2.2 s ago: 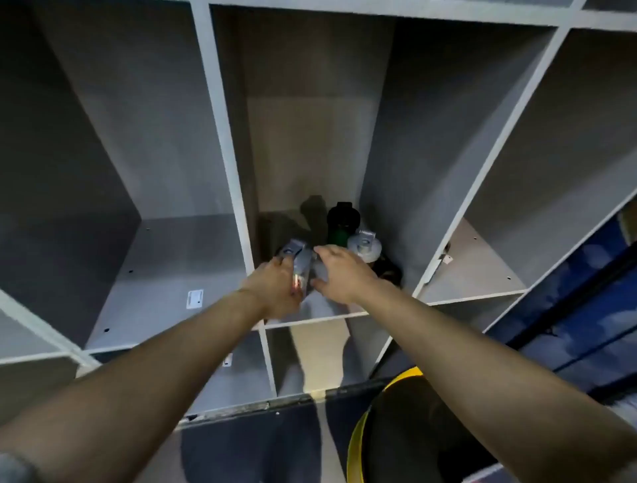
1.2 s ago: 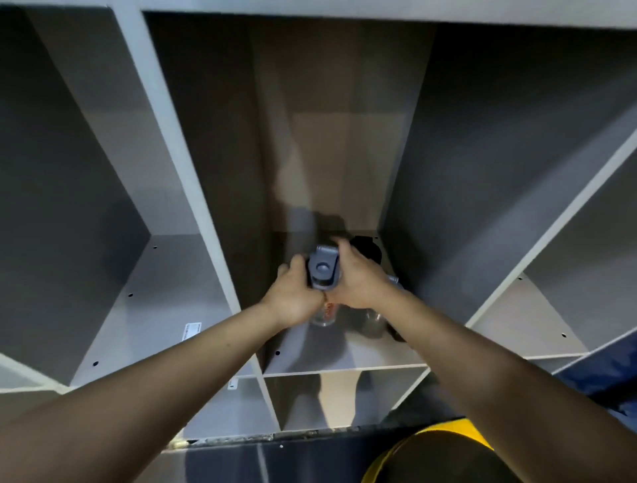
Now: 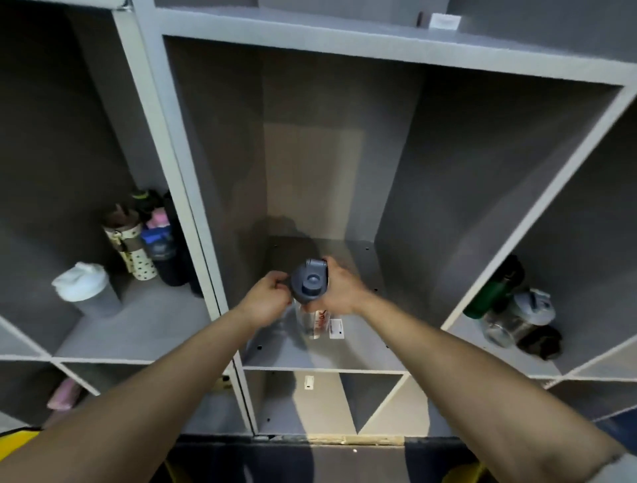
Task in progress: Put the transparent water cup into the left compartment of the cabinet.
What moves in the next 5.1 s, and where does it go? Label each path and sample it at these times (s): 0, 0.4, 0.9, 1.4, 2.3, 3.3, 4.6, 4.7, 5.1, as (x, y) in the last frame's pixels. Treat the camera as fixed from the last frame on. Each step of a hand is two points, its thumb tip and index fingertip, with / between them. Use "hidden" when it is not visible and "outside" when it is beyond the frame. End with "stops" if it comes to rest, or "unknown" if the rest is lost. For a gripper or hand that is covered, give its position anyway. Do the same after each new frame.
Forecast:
clear shaker cup with gray lid and red print: (313, 298) (279, 311) (278, 309) (274, 299) stops
clear shaker cup with gray lid: (519, 318) (519, 318) (519, 318) (519, 318) (523, 317) (531, 315) (332, 312) (331, 310) (330, 306)
left hand: (286, 293)/(288, 279) (269, 302)/(267, 296) (269, 298)/(264, 288) (390, 313)/(390, 296) (580, 332)/(559, 312) (575, 318)/(560, 294) (321, 318)/(327, 302) (326, 315)/(332, 302) (326, 312)/(334, 297)
right hand: (303, 312)/(315, 265) (273, 318)/(286, 282) (273, 312)/(292, 267) (398, 342)/(403, 286) (583, 333)/(583, 299) (594, 327)/(584, 281) (333, 323)/(335, 281) (330, 322)/(334, 280) (329, 317)/(333, 275)

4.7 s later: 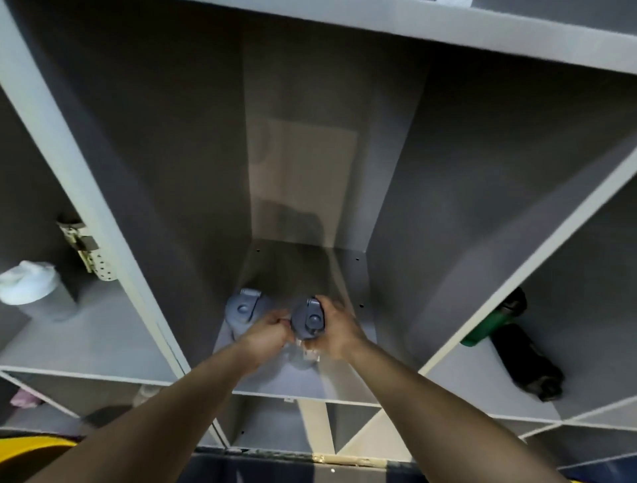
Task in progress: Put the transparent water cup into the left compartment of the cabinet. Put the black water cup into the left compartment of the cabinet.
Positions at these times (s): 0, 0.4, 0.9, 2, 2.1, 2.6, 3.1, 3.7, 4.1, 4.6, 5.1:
black shaker cup: (527, 362) (527, 362) (527, 362) (527, 357) (520, 356) (510, 352) (547, 368) (489, 442) (362, 350) (357, 324) (359, 332)
left hand: (291, 342)/(299, 328) (292, 338)/(302, 321) (321, 327)/(326, 318) (565, 382)/(540, 361) (558, 377)/(522, 357) (546, 385)/(547, 383) (587, 385)/(576, 350) outside/(555, 424) (397, 391)/(369, 305) (375, 350)/(357, 287) (356, 337)/(362, 290)
right hand: (298, 348)/(308, 299) (299, 341)/(309, 292) (336, 343)/(337, 305) (576, 397)/(577, 365) (566, 389)/(568, 360) (537, 388)/(545, 354) (589, 347)/(585, 367) (561, 373)/(550, 447) (344, 356)/(390, 314) (344, 330)/(372, 265) (367, 350)/(362, 276)

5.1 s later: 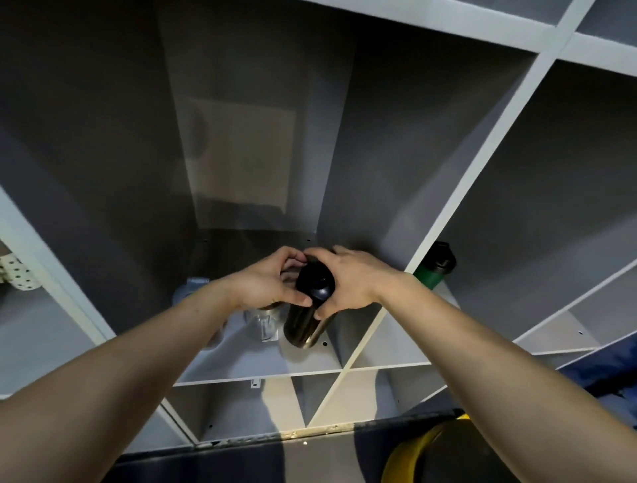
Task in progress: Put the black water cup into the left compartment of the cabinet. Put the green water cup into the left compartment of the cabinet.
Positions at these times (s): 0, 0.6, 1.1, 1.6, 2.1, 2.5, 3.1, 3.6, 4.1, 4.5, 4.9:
clear shaker cup with gray lid: (265, 319) (269, 308) (268, 307) (269, 308) (263, 302) stops
green shaker cup with black lid: (434, 266) (434, 266) (434, 266) (434, 266) (434, 266) (434, 266) (433, 273) (457, 283) (492, 354) (330, 384) (239, 227)
left hand: (305, 307)/(308, 262) (263, 308)/(269, 289) (264, 312)/(271, 287) (273, 315)/(275, 290) (414, 353)/(411, 338) (480, 313)/(457, 271) (448, 278)/(422, 255) (463, 297)/(444, 262) (531, 389)/(486, 303) (347, 418)/(320, 308) (224, 248)/(209, 206)
right hand: (316, 317)/(307, 249) (294, 302)/(323, 278) (312, 325)/(317, 284) (306, 322)/(314, 274) (429, 339)/(428, 340) (479, 307)/(482, 285) (431, 277)/(440, 243) (472, 287)/(468, 243) (515, 373)/(509, 287) (315, 412)/(339, 292) (211, 232)/(252, 154)

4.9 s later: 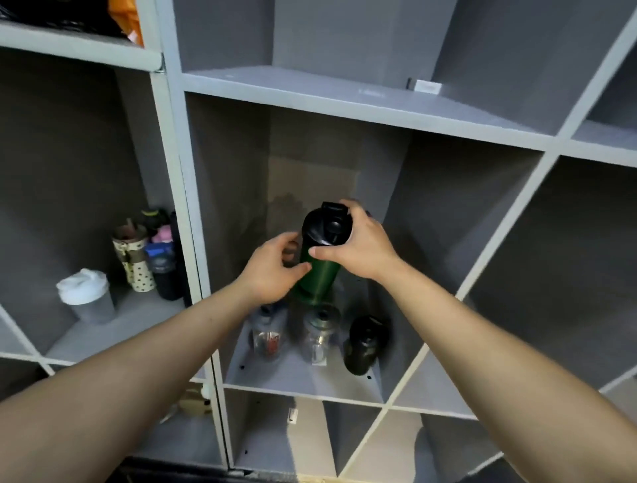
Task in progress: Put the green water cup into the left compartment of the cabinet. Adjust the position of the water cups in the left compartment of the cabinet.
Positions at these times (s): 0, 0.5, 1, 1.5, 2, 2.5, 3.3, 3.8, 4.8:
green shaker cup with black lid: (321, 253) (284, 273) (273, 279) stops
left hand: (310, 266)/(302, 236) (273, 292)/(262, 276) (270, 308)/(263, 296) (259, 305)/(254, 296) (248, 302)/(261, 309) (245, 304)/(258, 312) (254, 289)/(257, 294) (303, 313)/(302, 305) (296, 300)/(306, 308)
right hand: (308, 252)/(337, 203) (272, 278)/(289, 247) (263, 280)/(281, 257) (284, 275)/(289, 264) (280, 317)/(273, 307) (275, 315)/(278, 311) (286, 306)/(289, 299) (339, 313)/(341, 304) (334, 316)/(326, 316)

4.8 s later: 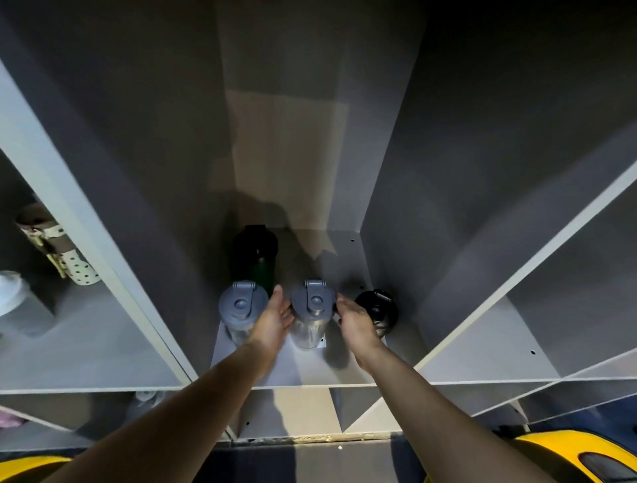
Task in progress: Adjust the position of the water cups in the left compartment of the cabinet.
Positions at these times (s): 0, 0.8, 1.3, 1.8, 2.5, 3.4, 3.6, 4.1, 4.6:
black shaker cup: (376, 314) (371, 320) (374, 320) (370, 317) (369, 319) (353, 335) stops
left hand: (284, 289)/(298, 294) (348, 297)/(351, 274) (360, 307)/(363, 307) (353, 304)/(362, 303) (354, 307)/(360, 309) (267, 251)/(267, 241) (239, 247)/(241, 242) (224, 253)/(229, 253) (225, 258)/(226, 256)
right hand: (334, 299)/(323, 299) (394, 306)/(393, 288) (388, 330)/(386, 310) (392, 313)/(383, 310) (394, 313)/(390, 308) (293, 252)/(292, 239) (280, 247)/(282, 234) (282, 253)/(273, 250) (278, 254)/(269, 253)

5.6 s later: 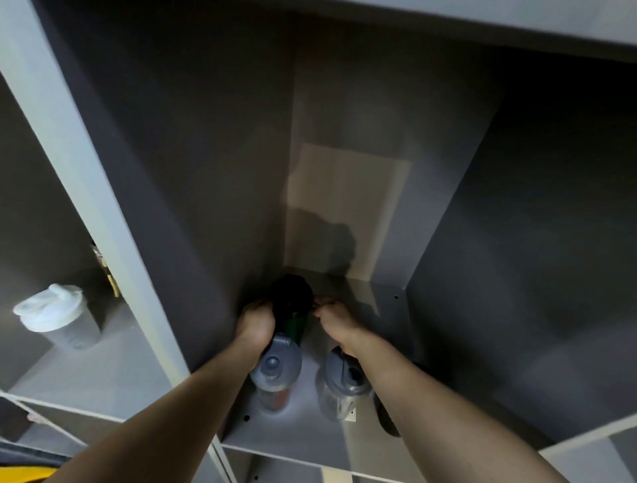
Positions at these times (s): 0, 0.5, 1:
left hand: (255, 304)/(261, 299) (260, 308)/(268, 306) (281, 293)/(280, 290)
right hand: (316, 315)/(307, 305) (317, 314)/(306, 304) (329, 303)/(328, 288)

